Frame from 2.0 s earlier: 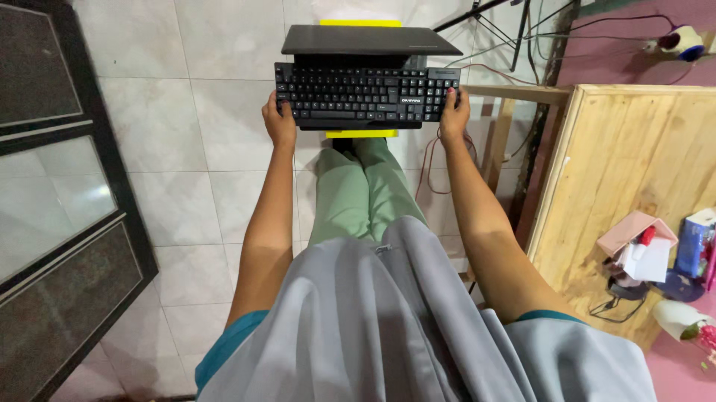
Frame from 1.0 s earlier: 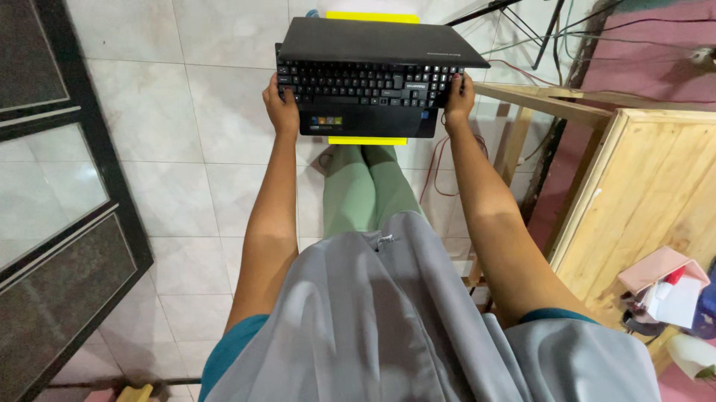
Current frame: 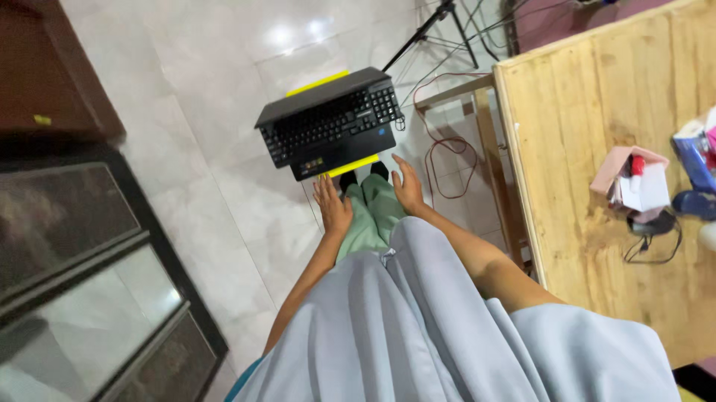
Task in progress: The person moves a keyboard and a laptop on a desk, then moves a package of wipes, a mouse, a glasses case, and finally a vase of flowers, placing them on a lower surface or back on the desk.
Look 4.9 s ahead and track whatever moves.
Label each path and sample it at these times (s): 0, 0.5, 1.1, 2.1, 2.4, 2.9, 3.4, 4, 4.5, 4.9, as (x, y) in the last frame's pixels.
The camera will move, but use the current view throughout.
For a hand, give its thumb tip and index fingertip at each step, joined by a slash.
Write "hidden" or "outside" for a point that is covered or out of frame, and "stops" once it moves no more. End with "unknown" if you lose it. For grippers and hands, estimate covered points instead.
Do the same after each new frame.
pink baby wipes pack: (710, 136) (710, 136) (710, 136) (710, 136) (708, 151) (706, 156) (655, 222) (621, 256) stops
blue cartoon tissue pack: (696, 156) (696, 156) (696, 156) (696, 156) (696, 156) (696, 156) (696, 156) (696, 156) (710, 153) (702, 149)
left hand: (348, 197)/(324, 175) (376, 171)/(367, 138) (476, 185)/(484, 150) (687, 192)/outside (686, 176)/outside (674, 168)/outside (679, 165)/(715, 150) (671, 163)/(701, 149) (663, 151)/(689, 122) (682, 148)/(694, 123)
right hand: (396, 174)/(396, 157) (451, 180)/(458, 161) (541, 192)/(550, 176) outside outside outside (675, 256)/(677, 257) (668, 283)/(690, 287) (711, 193)/outside (703, 173)/outside

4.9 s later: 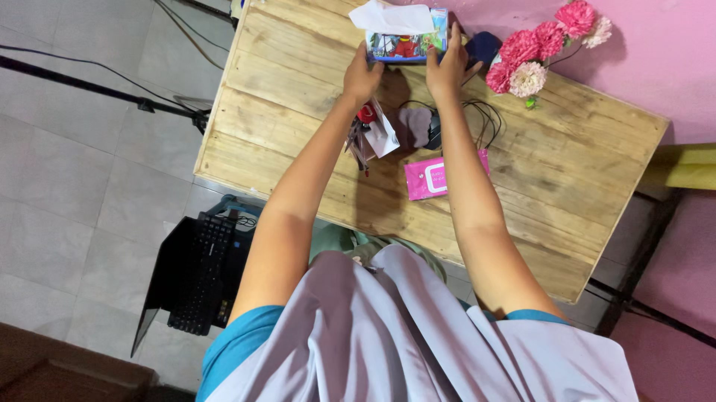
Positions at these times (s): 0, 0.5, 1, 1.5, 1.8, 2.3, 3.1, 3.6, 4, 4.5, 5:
blue cartoon tissue pack: (405, 35) (363, 41) (248, 145) (186, 268) (177, 306) (178, 322) (179, 311) (182, 305) stops
left hand: (382, 59)/(367, 34) (345, 78)/(325, 51) (266, 178)/(231, 162) (229, 278)/(200, 282) (216, 311)/(192, 318) (203, 329)/(184, 337) (200, 324)/(176, 335) (215, 311)/(182, 320) (224, 274)/(186, 262) (311, 240)/(288, 207) (390, 220)/(383, 181)
right hand: (428, 49)/(457, 21) (411, 50)/(418, 28) (304, 128)/(299, 109) (219, 236)/(210, 225) (204, 273)/(196, 265) (198, 291)/(187, 287) (195, 289)/(185, 281) (199, 303)/(185, 295) (216, 272)/(201, 261) (314, 226)/(309, 211) (427, 205)/(431, 191)

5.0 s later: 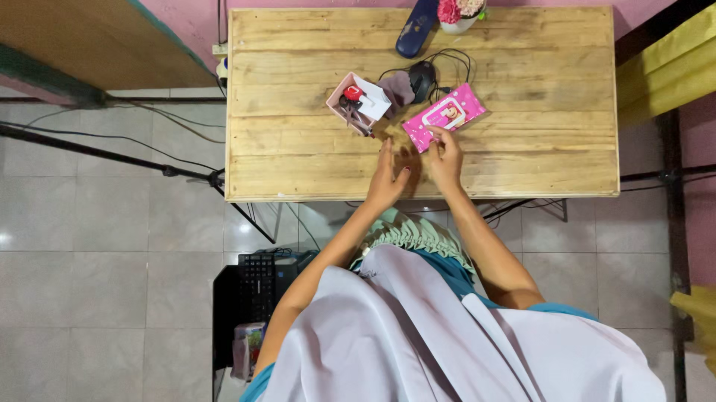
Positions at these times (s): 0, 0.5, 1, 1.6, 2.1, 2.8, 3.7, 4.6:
pink baby wipes pack: (443, 117) (442, 118) (439, 121) (426, 106) (317, 154) (272, 306) (246, 348) (245, 345)
left hand: (406, 171)/(387, 140) (425, 147)/(403, 115) (421, 147)/(402, 124) (399, 146)/(397, 133) (308, 198)/(299, 187) (281, 342)/(267, 346) (251, 373)/(236, 381) (279, 328)/(254, 329)
right hand: (432, 142)/(430, 127) (468, 107)/(486, 87) (466, 100)/(466, 96) (451, 83)/(451, 78) (321, 126)/(319, 123) (266, 281)/(260, 280) (245, 324)/(236, 322) (270, 313)/(252, 304)

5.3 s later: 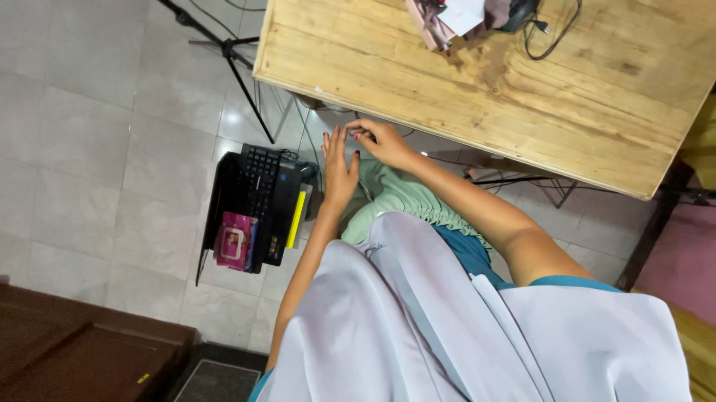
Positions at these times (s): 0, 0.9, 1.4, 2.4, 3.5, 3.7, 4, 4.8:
small pink box of items: (447, 17) (447, 17) (440, 7) (379, 49) (250, 200) stops
left hand: (357, 155)/(343, 127) (452, 97)/(456, 62) (443, 76)/(431, 37) (387, 110)/(365, 86) (279, 218)/(251, 226) (277, 217)/(252, 223) (274, 215)/(249, 224) (290, 214)/(264, 231)
right hand: (358, 138)/(348, 125) (523, 17)/outside (472, 18)/(466, 10) (406, 52)/(410, 48) (264, 188)/(264, 184) (263, 189)/(262, 185) (260, 190)/(257, 186) (278, 188)/(266, 181)

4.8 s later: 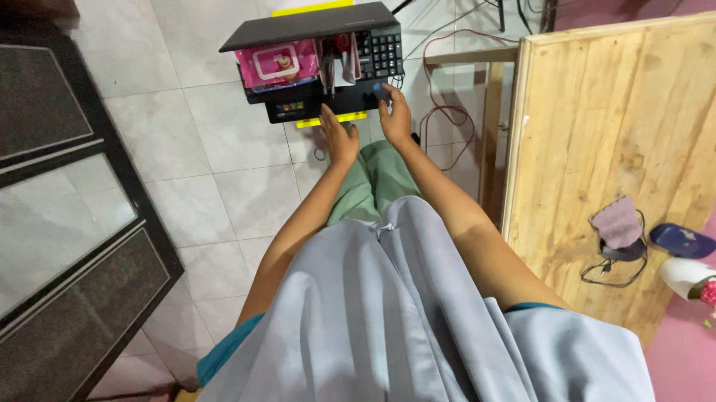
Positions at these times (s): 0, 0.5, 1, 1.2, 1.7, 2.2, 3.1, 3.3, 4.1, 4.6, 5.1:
black wired mouse: (623, 249) (623, 249) (623, 249) (623, 249) (626, 248) (598, 259) (570, 263) (570, 267) (570, 236) (589, 242) (585, 214)
small mauve cloth: (616, 222) (616, 222) (616, 222) (616, 222) (616, 222) (616, 222) (595, 217) (599, 203) stops
left hand: (355, 125)/(322, 103) (452, 162)/(447, 122) (553, 220)/(585, 189) (569, 237)/(608, 213) (579, 245)/(619, 225) (573, 250)/(613, 240) (562, 238)/(598, 233) (569, 227)/(608, 220) (583, 251)/(575, 242) (595, 262)/(599, 249) (600, 228)/(598, 204)
right hand: (382, 101)/(385, 84) (469, 145)/(479, 125) (574, 208)/(582, 198) (609, 235)/(622, 228) (641, 244)/(665, 253) (617, 258)/(625, 270) (558, 273)/(592, 277) (559, 271)/(589, 282) (553, 248)/(593, 253) (626, 273)/(644, 277) (609, 238)/(611, 221)

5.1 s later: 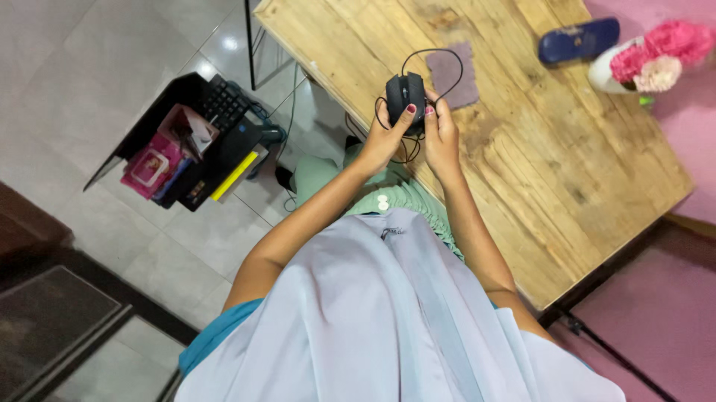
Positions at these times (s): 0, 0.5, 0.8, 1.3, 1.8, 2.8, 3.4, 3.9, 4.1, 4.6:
black wired mouse: (406, 103) (294, 125) (243, 149) (176, 157) (181, 139) (189, 133) stops
left hand: (412, 106)/(405, 87) (290, 125)/(277, 111) (245, 157)/(231, 149) (175, 163)/(166, 156) (173, 137)/(166, 136) (199, 160)/(165, 150) (267, 126)/(232, 100) (402, 116)/(400, 76) (442, 127)/(451, 86) (498, 119)/(517, 80)
right hand: (429, 108)/(423, 92) (303, 132)/(299, 108) (251, 147)/(246, 130) (183, 152)/(186, 146) (184, 137)/(186, 134) (214, 153)/(213, 133) (283, 119)/(278, 100) (406, 105)/(401, 94) (458, 104)/(459, 90) (545, 44)/(576, 19)

